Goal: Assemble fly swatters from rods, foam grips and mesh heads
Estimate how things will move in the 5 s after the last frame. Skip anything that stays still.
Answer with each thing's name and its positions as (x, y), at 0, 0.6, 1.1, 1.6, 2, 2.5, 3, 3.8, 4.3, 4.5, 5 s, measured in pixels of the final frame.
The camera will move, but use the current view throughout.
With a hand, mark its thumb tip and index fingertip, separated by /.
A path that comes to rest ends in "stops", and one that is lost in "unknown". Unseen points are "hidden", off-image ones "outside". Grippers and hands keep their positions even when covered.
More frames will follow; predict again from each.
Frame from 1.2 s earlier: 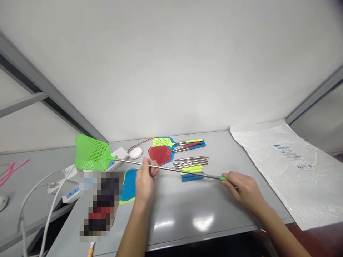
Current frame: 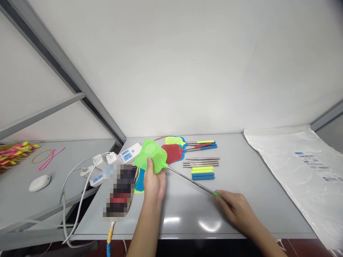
green fly swatter: (177, 172) (181, 164) (186, 145) stops
blue mesh swatter head: (140, 181) (140, 181) (140, 181) (140, 181) (149, 177) (148, 177) (185, 182) (174, 188) (175, 193) stops
blue foam grip: (203, 178) (203, 178) (203, 178) (203, 178) (203, 178) (203, 178) (203, 178) (203, 178) (201, 180) (189, 186) (206, 193)
telescopic metal rod: (203, 158) (203, 158) (203, 158) (203, 158) (203, 158) (203, 158) (203, 158) (203, 158) (200, 158) (201, 157) (211, 153)
left hand: (149, 158)/(151, 152) (170, 162)/(171, 158) (167, 166)/(161, 161) (178, 173)/(181, 170) (160, 181)/(160, 172) (161, 177)/(164, 173) (194, 194)/(198, 194) (197, 178)/(193, 175) (195, 181)/(192, 180) (196, 181)/(195, 180) (212, 195)/(215, 190)
right hand: (219, 198)/(215, 198) (207, 175)/(205, 174) (207, 143)/(204, 145) (199, 143)/(198, 143) (214, 165)/(211, 163) (212, 171)/(208, 171) (216, 164)/(213, 163) (217, 157)/(213, 158) (213, 156)/(213, 157) (213, 156)/(214, 157) (225, 146)/(224, 149)

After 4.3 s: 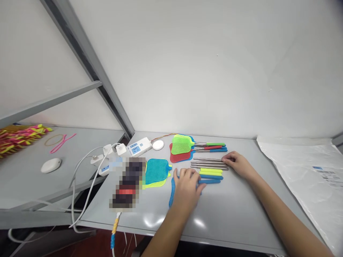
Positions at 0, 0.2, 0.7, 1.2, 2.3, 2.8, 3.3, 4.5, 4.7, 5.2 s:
blue foam grip: (210, 182) (198, 186) (216, 196) hidden (230, 178) (232, 179) (231, 180) (231, 183) stops
telescopic metal rod: (208, 159) (209, 158) (222, 156) (247, 138) (259, 152) (254, 153) (250, 153) (248, 161) (250, 164) (246, 173)
left hand: (204, 183)/(201, 181) (207, 182)/(205, 181) (223, 199)/(227, 195) (241, 166)/(243, 170) (236, 178)/(238, 182) (239, 178)/(242, 182) (237, 178)/(240, 182) (241, 182)/(238, 191) (242, 183)/(240, 192) (243, 181)/(244, 187)
right hand: (223, 159)/(223, 160) (223, 159)/(223, 160) (237, 150)/(236, 153) (246, 151)/(244, 150) (245, 159)/(240, 164) (241, 162)/(238, 168) (238, 162)/(236, 169) (259, 153)/(245, 156) (253, 155)/(246, 161) (247, 169)/(245, 177)

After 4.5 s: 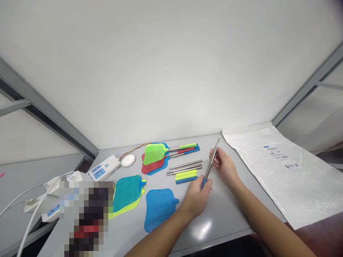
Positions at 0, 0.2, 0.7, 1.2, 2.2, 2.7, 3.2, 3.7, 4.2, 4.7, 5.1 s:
blue mesh swatter head: (160, 208) (160, 208) (160, 208) (160, 208) (160, 208) (160, 208) (160, 208) (160, 208) (160, 208) (156, 201) (165, 205)
blue foam grip: (204, 183) (205, 184) (203, 186) (204, 188) hidden hidden (201, 187) (199, 189) (187, 193) (203, 200) (215, 206)
telescopic metal rod: (212, 158) (214, 161) (210, 172) (208, 172) hidden hidden (178, 171) (170, 172) (164, 173) (185, 191) (195, 201)
left hand: (211, 180)/(211, 189) (212, 180)/(212, 189) (210, 179)/(213, 184) (213, 183)/(214, 189) (211, 185)/(214, 190) (211, 185)/(216, 189) (198, 173)/(203, 183) (188, 171)/(197, 183) (160, 174)/(169, 176) (178, 198)/(182, 196) (173, 213)/(169, 194)
right hand: (219, 149)/(210, 154) (215, 152)/(212, 159) (208, 168)/(208, 176) (208, 160)/(212, 183) (203, 166)/(210, 183) (202, 168)/(209, 184) (210, 176)/(205, 168) (206, 195)/(209, 204) (198, 203)/(200, 210) (198, 201)/(193, 197) (210, 205)/(207, 201)

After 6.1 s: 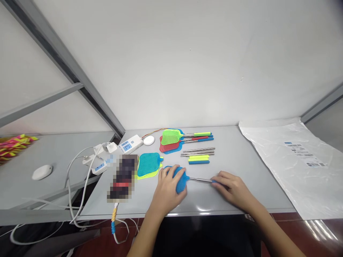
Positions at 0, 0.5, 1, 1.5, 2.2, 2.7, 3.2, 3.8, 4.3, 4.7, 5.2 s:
blue mesh swatter head: (176, 179) (175, 180) (175, 181) (173, 176) (171, 163) (171, 159) (166, 156) (160, 160) (156, 162) stops
blue foam grip: (220, 184) (220, 182) (219, 182) (221, 181) (216, 183) (215, 184) (207, 183) (204, 179) stops
telescopic metal rod: (201, 179) (201, 180) (200, 181) (203, 177) (199, 174) (199, 175) (192, 174) (188, 171) (183, 172) (185, 172) (186, 172)
left hand: (183, 186)/(187, 170) (183, 186)/(189, 172) (184, 187)/(188, 173) (165, 168)/(161, 158) (175, 162)/(174, 155) (180, 162)/(182, 158) (173, 160)/(177, 157) (169, 161)/(171, 158) (168, 165)/(169, 163) (170, 165)/(170, 164) (179, 168)/(184, 167)
right hand: (216, 184)/(210, 181) (216, 183)/(211, 180) (214, 183)/(213, 181) (219, 182)/(215, 178) (213, 183)/(209, 179) (209, 179)/(209, 191) (200, 181)/(198, 187) (203, 179)/(204, 187) (197, 178)/(196, 181) (201, 179)/(198, 177) (200, 180)/(198, 179)

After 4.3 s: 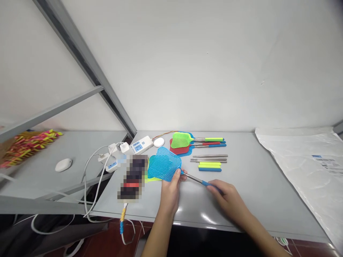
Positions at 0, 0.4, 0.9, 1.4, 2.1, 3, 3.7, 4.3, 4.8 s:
blue mesh swatter head: (166, 164) (167, 164) (166, 164) (151, 162) (138, 154) (89, 142) (76, 135) (78, 127) (84, 121)
blue foam grip: (212, 188) (214, 187) (214, 189) (225, 186) (240, 184) (259, 191) (292, 197) (286, 197) (278, 192)
telescopic metal rod: (193, 178) (195, 178) (196, 178) (195, 175) (193, 169) (173, 164) (168, 162) (163, 159) (151, 155)
left hand: (179, 169)/(179, 167) (180, 170)/(180, 169) (190, 173)/(194, 173) (174, 166)/(180, 165) (181, 164)/(189, 165) (168, 159)/(179, 162) (170, 158)/(182, 163) (189, 163)/(199, 168) (202, 166)/(211, 171)
right hand: (209, 186)/(206, 189) (212, 188)/(209, 185) (211, 189)/(208, 187) (225, 187)/(221, 187) (232, 183)/(228, 182) (247, 186)/(243, 184) (246, 185)/(243, 185) (243, 185)/(240, 185) (239, 184)/(237, 183)

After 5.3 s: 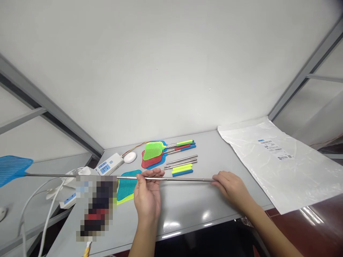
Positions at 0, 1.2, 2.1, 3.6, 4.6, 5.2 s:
blue mesh swatter head: (12, 169) (79, 178) (133, 174) (149, 151) (150, 154) (150, 154)
blue foam grip: (229, 182) (221, 186) (214, 189) (182, 145) stops
telescopic metal rod: (126, 178) (161, 182) (180, 183) (169, 147) (168, 150) (168, 150)
blue mesh swatter head: (127, 186) (127, 186) (127, 186) (127, 186) (128, 184) (165, 194)
left hand: (140, 175)/(152, 173) (142, 179)/(155, 171) (144, 181)/(152, 174) (138, 187)/(137, 181) (145, 179)/(146, 177) (167, 182)/(168, 183)
right hand: (214, 182)/(214, 181) (213, 186)/(211, 183) (207, 191)/(205, 191) (179, 143)/(178, 146) (192, 163)/(190, 163) (186, 175)/(186, 173)

